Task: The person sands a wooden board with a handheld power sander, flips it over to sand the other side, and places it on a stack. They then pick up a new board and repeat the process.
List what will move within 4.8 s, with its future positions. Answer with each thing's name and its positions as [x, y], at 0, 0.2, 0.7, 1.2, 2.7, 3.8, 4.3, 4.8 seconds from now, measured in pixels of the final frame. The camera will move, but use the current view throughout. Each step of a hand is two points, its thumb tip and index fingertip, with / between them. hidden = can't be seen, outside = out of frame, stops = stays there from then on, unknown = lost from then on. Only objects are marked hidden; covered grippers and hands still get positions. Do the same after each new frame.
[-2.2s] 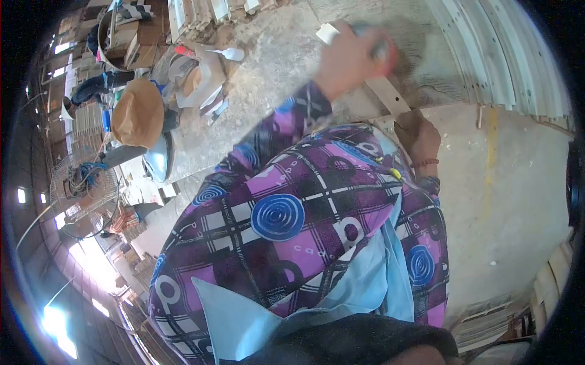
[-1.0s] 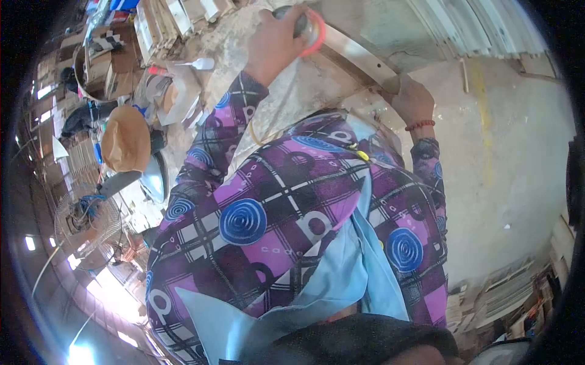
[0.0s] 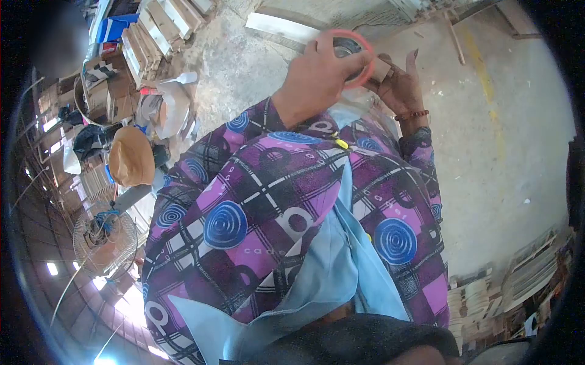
orange and black power sander: [351, 57] [361, 63] [367, 67] [227, 65] [274, 70] [267, 73] [262, 76] [248, 81]
curved pale wooden board: [306, 35] [310, 38] [316, 41] [326, 40] hidden hidden hidden hidden
left hand: [343, 73]/[371, 59] [351, 79]/[383, 69] [358, 84]/[381, 69] [227, 70]/[214, 47] [281, 82]/[262, 55] [282, 82]/[262, 59] [275, 85]/[252, 62] [260, 90]/[232, 69]
right hand: [416, 50]/[372, 52] [421, 52]/[374, 53] [420, 55]/[378, 52] [387, 69]/[395, 64] unknown

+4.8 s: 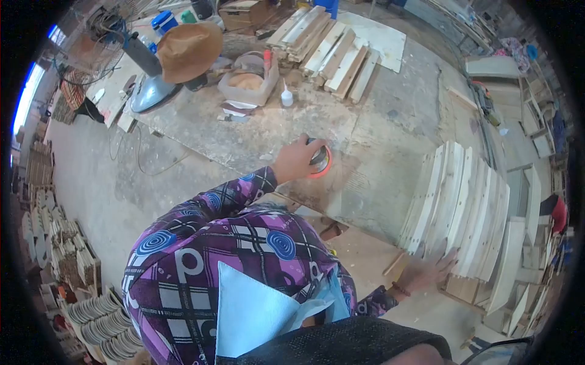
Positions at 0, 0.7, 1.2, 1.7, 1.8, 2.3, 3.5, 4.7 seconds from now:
orange and black power sander: [318, 158] [301, 138] [301, 136] [307, 138] [307, 139] [340, 155] [387, 157] [398, 168]
curved pale wooden board: hidden hidden [339, 55] [353, 76] [361, 100] [359, 192] [367, 192] [365, 193]
left hand: [315, 168]/[324, 144] [302, 154]/[320, 139] [303, 153]/[317, 140] [304, 156]/[322, 142] [306, 156]/[322, 142] [333, 159]/[350, 143] [385, 162]/[399, 147] [398, 172]/[411, 157]
right hand: [426, 247]/[447, 240] [332, 108]/[348, 82] [342, 77]/[341, 65] [357, 93]/[359, 90] [369, 126]/[371, 119] [342, 228]/[361, 227] [350, 231]/[364, 237] [351, 232]/[360, 233]

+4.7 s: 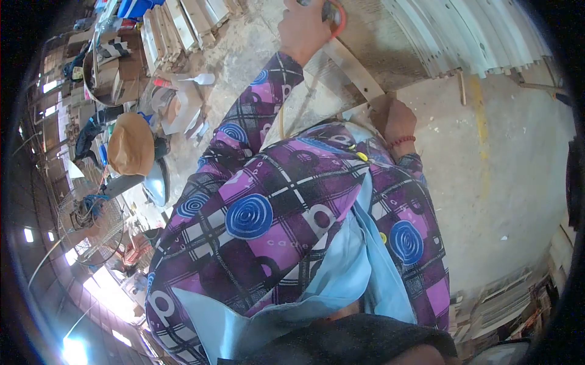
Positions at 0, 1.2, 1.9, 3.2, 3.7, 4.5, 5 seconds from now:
orange and black power sander: [329, 16] [329, 21] [315, 26] [351, 75] [345, 72] [354, 77] [321, 53]
curved pale wooden board: [347, 62] [350, 66] [342, 63] [337, 47] [338, 44] [337, 42] [351, 58]
left hand: [334, 19]/outside [332, 26]/[327, 0] [321, 32]/[312, 11] [353, 88]/[365, 68] [345, 84]/[359, 63] [355, 89]/[368, 69] [329, 62]/[334, 39]
right hand: [374, 107]/[385, 100] [373, 106]/[385, 99] [368, 108]/[386, 101] [377, 98]/[388, 98] [375, 95]/[388, 95] [371, 95]/[383, 93] [372, 93]/[388, 86]

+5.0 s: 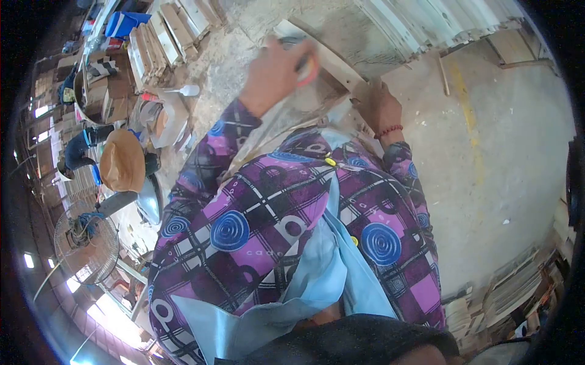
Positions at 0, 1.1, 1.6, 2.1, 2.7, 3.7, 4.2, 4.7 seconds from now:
orange and black power sander: [298, 60] [341, 65] [298, 20] [297, 19] [319, 39] [271, 62] [272, 84] [266, 85]
curved pale wooden board: [331, 62] [301, 39] [334, 67] [332, 68] [344, 82] [335, 62] outside outside
left hand: [307, 69]/[310, 45] [349, 76]/[345, 47] [310, 21]/outside [308, 21]/outside [329, 49]/[325, 30] [275, 73]/[267, 42] [275, 101]/[265, 68] [269, 103]/[263, 68]
right hand: [354, 96]/[370, 87] [363, 107]/[356, 110] [371, 108]/[366, 106] [369, 106]/[364, 108] [370, 111]/[366, 111] [358, 108]/[375, 90] [452, 34]/[476, 15] [475, 25]/outside

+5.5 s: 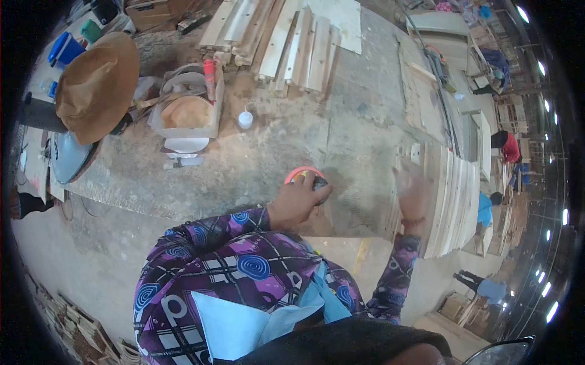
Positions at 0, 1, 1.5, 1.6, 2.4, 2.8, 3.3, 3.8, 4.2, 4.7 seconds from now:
orange and black power sander: [308, 182] [304, 180] [313, 187] [322, 194] [356, 196] [352, 195] [347, 187] [346, 176] [342, 166] [345, 198]
curved pale wooden board: hidden [328, 55] [359, 131] [366, 164] [341, 205] [336, 202] [332, 198] [327, 192] [325, 187] [320, 164]
left hand: [316, 204]/[330, 189] [312, 206]/[332, 188] [313, 208]/[332, 187] [314, 207]/[332, 188] [351, 201]/[363, 188] [347, 199]/[359, 186] [341, 192]/[354, 176] [341, 180]/[354, 162] [337, 167]/[350, 152] [339, 206]/[350, 192]
right hand: [396, 172]/[403, 160] [330, 91]/[335, 73] [378, 176]/[381, 166] [378, 210]/[381, 201] [339, 221]/[345, 219] [333, 218]/[338, 216] [330, 214]/[334, 213] [325, 213]/[331, 212] [328, 212]/[330, 211] [327, 221]/[331, 220]

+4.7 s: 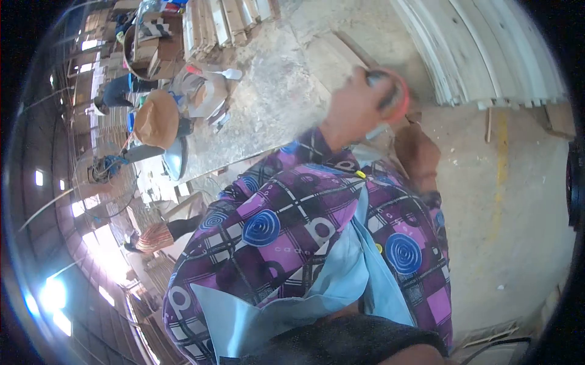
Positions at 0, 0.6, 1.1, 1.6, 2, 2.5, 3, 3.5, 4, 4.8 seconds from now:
orange and black power sander: [386, 93] [296, 36] [360, 88] [349, 73] [338, 59] [335, 57] [336, 65] [347, 66] [344, 112] [348, 59]
curved pale wooden board: [353, 62] [376, 94] [391, 95] [384, 92] [380, 87] [378, 85] [379, 85] [383, 89] [390, 91] [377, 94]
left hand: [383, 107]/[389, 81] [298, 38]/[285, 14] [359, 102]/[363, 72] [347, 81]/[347, 54] [338, 66]/[336, 38] [338, 64]/[334, 40] [336, 72]/[333, 42] [346, 71]/[344, 46] [343, 125]/[347, 91] [350, 65]/[343, 36]
right hand: [401, 134]/[410, 130] [410, 162]/[425, 145] [415, 143]/[426, 125] [411, 142]/[424, 128] [413, 143]/[424, 127] [409, 143]/[423, 130] [410, 142]/[422, 129] [410, 139]/[422, 130] [418, 132]/[431, 125] [383, 134]/[399, 123]

